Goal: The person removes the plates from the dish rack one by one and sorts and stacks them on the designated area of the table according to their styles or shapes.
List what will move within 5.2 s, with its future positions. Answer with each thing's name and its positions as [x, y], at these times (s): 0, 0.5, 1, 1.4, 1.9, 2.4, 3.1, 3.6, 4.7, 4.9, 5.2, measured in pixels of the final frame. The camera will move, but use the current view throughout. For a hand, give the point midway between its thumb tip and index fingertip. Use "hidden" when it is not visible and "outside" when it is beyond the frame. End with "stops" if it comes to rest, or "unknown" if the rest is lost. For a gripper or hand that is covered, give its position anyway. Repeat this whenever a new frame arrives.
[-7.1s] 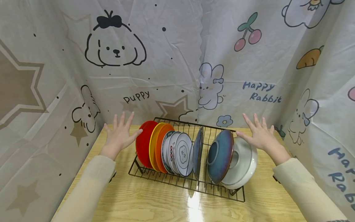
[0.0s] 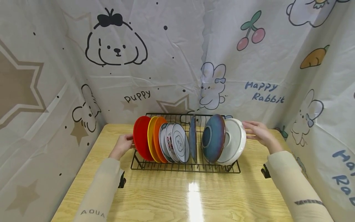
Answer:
white and yellow plate with sprig pattern: [233, 142] [233, 142] [232, 141] [233, 141] [233, 141] [232, 140] [231, 140] [232, 138] [251, 116] [257, 114] [262, 120]
right hand: [237, 122] [230, 130] [231, 131] [231, 131] [231, 130] [230, 129] [227, 128] [228, 126] [257, 106] [261, 105] [262, 112]

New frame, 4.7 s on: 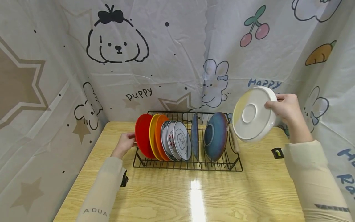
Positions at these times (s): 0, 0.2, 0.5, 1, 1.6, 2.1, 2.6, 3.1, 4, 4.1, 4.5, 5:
white and yellow plate with sprig pattern: [255, 114] [260, 112] [265, 118] [265, 128] [265, 136] [267, 140] [264, 142] stops
right hand: [260, 103] [264, 102] [266, 110] [260, 126] [256, 137] [252, 144] [247, 147] [244, 150] [245, 143] [246, 138] [238, 121] [222, 125]

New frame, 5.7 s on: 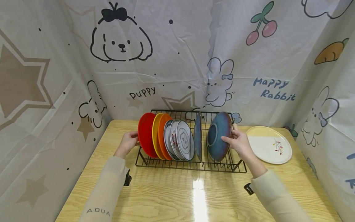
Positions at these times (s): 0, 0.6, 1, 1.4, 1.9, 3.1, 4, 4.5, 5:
large blue plate with white blossoms: [219, 137] [219, 137] [219, 137] [222, 135] [229, 126] [285, 133] [304, 170] [304, 175] [299, 180]
right hand: [218, 133] [218, 133] [219, 132] [223, 130] [233, 121] [287, 128] [302, 162] [302, 175] [290, 183]

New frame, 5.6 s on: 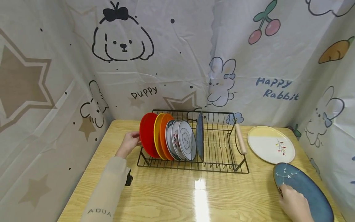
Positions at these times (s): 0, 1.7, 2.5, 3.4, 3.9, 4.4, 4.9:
right hand: [273, 191] [261, 188] [221, 131] [194, 135] [194, 137] [196, 137] [198, 134]

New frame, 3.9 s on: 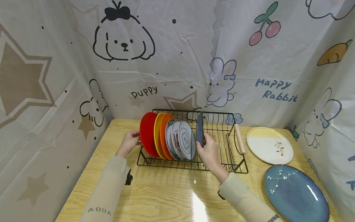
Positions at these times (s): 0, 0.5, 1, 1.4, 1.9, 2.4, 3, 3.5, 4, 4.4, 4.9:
blue plate with scalloped rim: [200, 137] [201, 137] [203, 136] [204, 133] [211, 125] [243, 114] [282, 127] [296, 145] [298, 156] [300, 167] [299, 175]
right hand: [194, 137] [196, 137] [198, 134] [201, 131] [209, 124] [244, 116] [282, 125] [294, 142] [297, 158] [299, 171] [298, 180]

